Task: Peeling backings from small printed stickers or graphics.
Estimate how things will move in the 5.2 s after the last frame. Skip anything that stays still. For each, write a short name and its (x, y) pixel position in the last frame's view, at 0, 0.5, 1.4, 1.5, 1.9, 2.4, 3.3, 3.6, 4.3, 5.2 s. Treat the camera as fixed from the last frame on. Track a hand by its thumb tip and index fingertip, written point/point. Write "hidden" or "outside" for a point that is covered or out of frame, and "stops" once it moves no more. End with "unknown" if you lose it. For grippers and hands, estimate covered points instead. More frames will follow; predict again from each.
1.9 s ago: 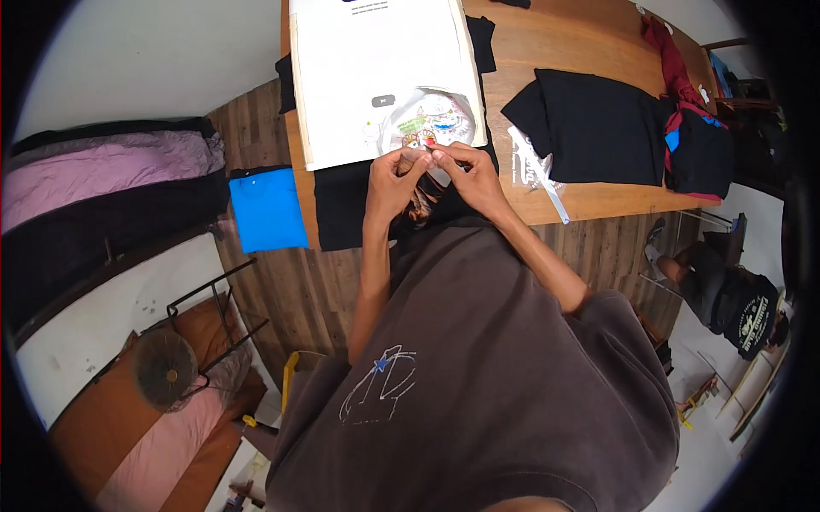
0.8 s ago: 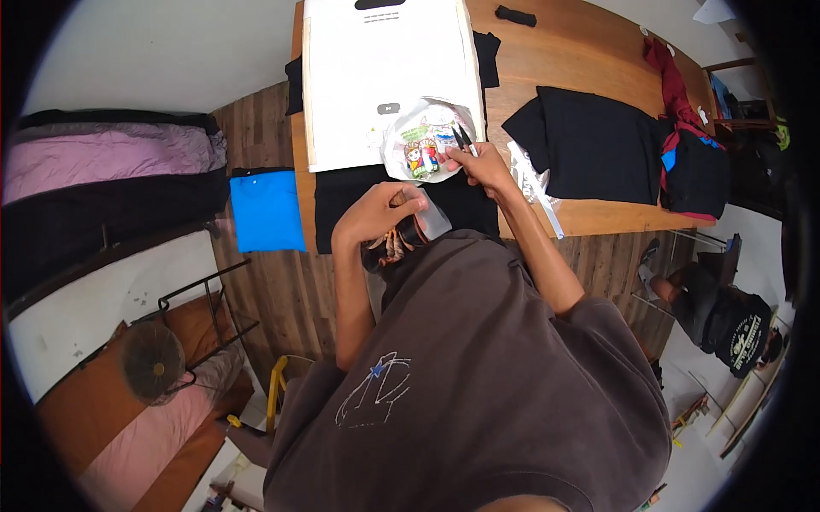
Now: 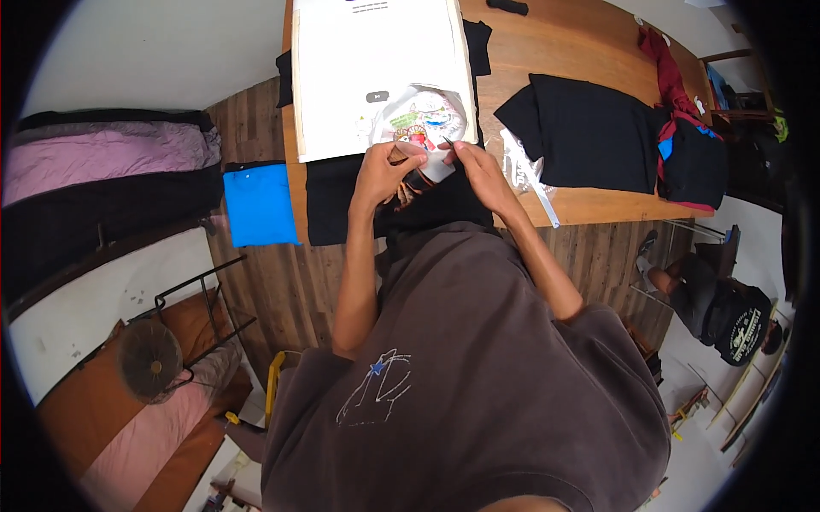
right hand: (453, 145)/(440, 147) (433, 155)/(426, 143) stops

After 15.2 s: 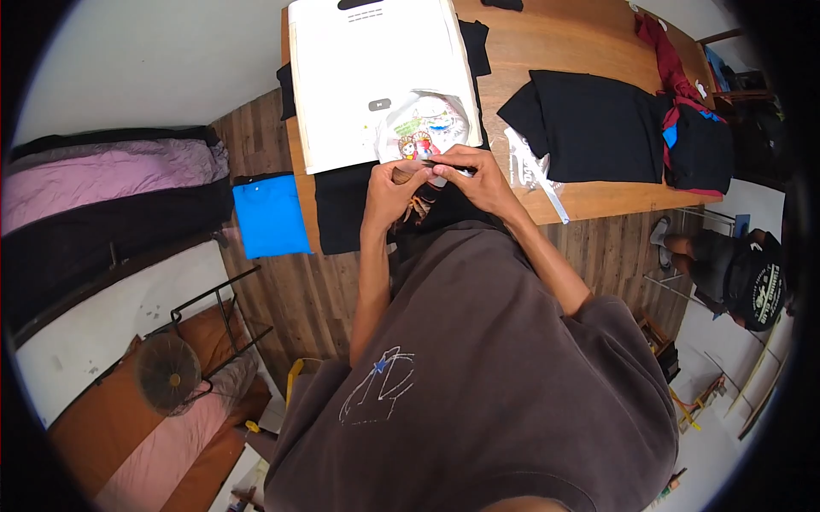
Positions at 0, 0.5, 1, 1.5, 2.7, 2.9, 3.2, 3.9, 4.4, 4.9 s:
printed transfer film sheet: (420, 197) (423, 200) (423, 199) (425, 200) (426, 205) (422, 184) (405, 164) (429, 211) stops
black thread snips: (448, 166) (448, 166) (450, 167) (454, 167) (467, 159) (494, 148) (472, 145) (469, 157) (456, 159) (457, 161)
left hand: (423, 169)/(424, 168) (426, 170)/(428, 173) (428, 169)/(424, 171) (427, 170)/(421, 171) (432, 174)/(438, 168) (427, 172)/(429, 161) (443, 172)/(444, 161) (431, 173)/(428, 165) (422, 159)/(427, 158) (422, 156)/(425, 156)
right hand: (433, 168)/(429, 157) (431, 166)/(428, 156) (432, 164)/(428, 157) (430, 163)/(429, 158) (439, 172)/(446, 163) (456, 146)/(464, 154) (447, 147)/(446, 161) (442, 164)/(441, 162) (441, 161)/(428, 146) (441, 162)/(430, 145)

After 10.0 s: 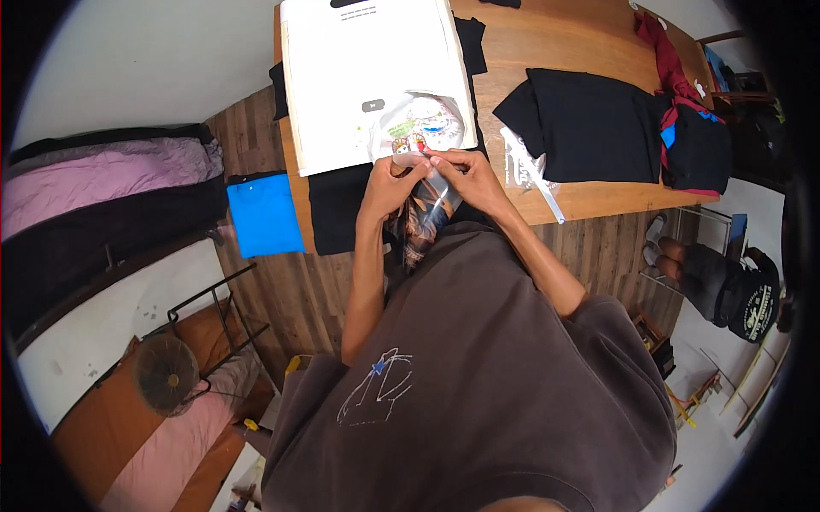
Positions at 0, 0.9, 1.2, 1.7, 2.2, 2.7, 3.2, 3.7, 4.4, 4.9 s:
printed transfer film sheet: (424, 211) (431, 222) (430, 228) (432, 226) (432, 222) stops
black thread snips: (450, 163) (466, 156) (477, 144) (468, 148) (463, 166) (460, 172) stops
left hand: (424, 163)/(427, 165) (428, 183)/(431, 178) (436, 195)/(435, 189) (436, 191)/(435, 186) (436, 186)/(436, 181) (431, 173)/(432, 172) stops
right hand: (429, 161)/(422, 153) (450, 152)/(440, 162) (444, 148)/(447, 158) (469, 139)/(452, 144) (451, 168)/(443, 158) (446, 175)/(440, 164) stops

